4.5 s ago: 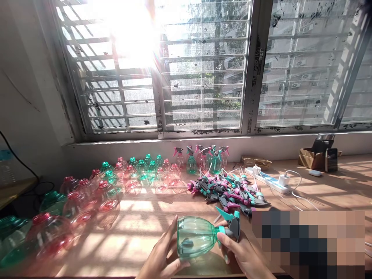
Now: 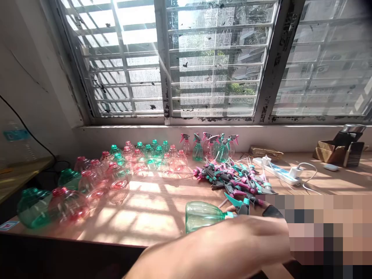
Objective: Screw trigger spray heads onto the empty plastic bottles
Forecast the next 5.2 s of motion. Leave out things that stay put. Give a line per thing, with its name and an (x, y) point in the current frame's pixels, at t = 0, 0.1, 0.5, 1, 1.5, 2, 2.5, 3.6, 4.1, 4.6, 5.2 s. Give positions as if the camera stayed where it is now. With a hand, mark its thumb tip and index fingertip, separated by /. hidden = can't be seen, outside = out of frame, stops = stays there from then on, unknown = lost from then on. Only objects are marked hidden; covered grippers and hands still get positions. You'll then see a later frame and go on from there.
green translucent plastic bottle: hidden (210, 222) (201, 219) (201, 214) stops
left hand: outside/(254, 228) (234, 258)/(234, 203) (193, 213)/(188, 197) (198, 225)/(190, 195) (195, 225)/(185, 193) (198, 230)/(185, 193) (197, 229)/(183, 193) (195, 233)/(187, 194) (195, 233)/(187, 194) (194, 230)/(185, 193) (195, 230)/(185, 194)

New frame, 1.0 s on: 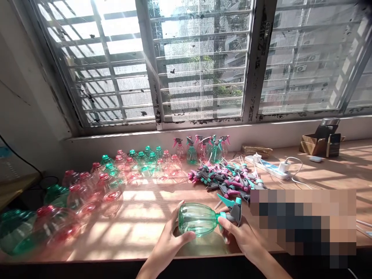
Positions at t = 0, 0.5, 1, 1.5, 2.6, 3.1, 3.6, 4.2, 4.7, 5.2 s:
left hand: (194, 230)/(185, 201) (192, 231)/(180, 199) (194, 236)/(181, 198) (193, 235)/(179, 199) (192, 240)/(182, 200) (191, 239)/(182, 200) (190, 236)/(180, 199) (192, 236)/(180, 200) (192, 236)/(178, 200) (190, 233)/(179, 200)

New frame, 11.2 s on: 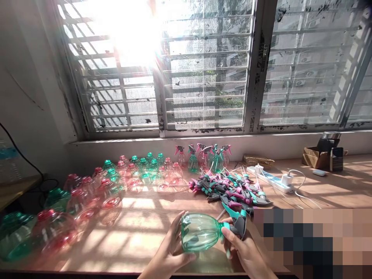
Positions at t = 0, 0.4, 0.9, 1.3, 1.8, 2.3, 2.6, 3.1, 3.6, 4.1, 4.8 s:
left hand: (191, 255)/(184, 213) (189, 248)/(185, 211) (187, 245)/(185, 213) (190, 252)/(181, 210) (193, 254)/(182, 209) (192, 254)/(182, 210) (188, 247)/(183, 210) (192, 254)/(182, 210) (193, 253)/(182, 211) (193, 254)/(182, 210) (189, 248)/(182, 211)

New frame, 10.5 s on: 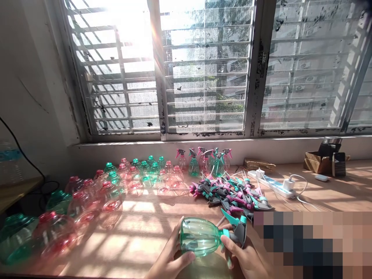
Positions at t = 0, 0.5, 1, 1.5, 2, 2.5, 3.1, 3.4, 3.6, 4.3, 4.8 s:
left hand: (190, 252)/(187, 218) (189, 252)/(182, 214) (191, 256)/(181, 215) (189, 252)/(180, 214) (192, 257)/(180, 213) (192, 258)/(181, 214) (192, 258)/(180, 212) (192, 257)/(182, 214) (192, 258)/(178, 213) (192, 256)/(184, 216) (190, 254)/(184, 215)
right hand: (222, 235)/(221, 236) (222, 236)/(219, 234) (221, 237)/(219, 239) (222, 236)/(218, 234) (222, 234)/(218, 232) (222, 235)/(217, 235) (221, 236)/(218, 235) (220, 238)/(219, 250) (221, 237)/(217, 237) (220, 238)/(219, 250) (221, 237)/(219, 240)

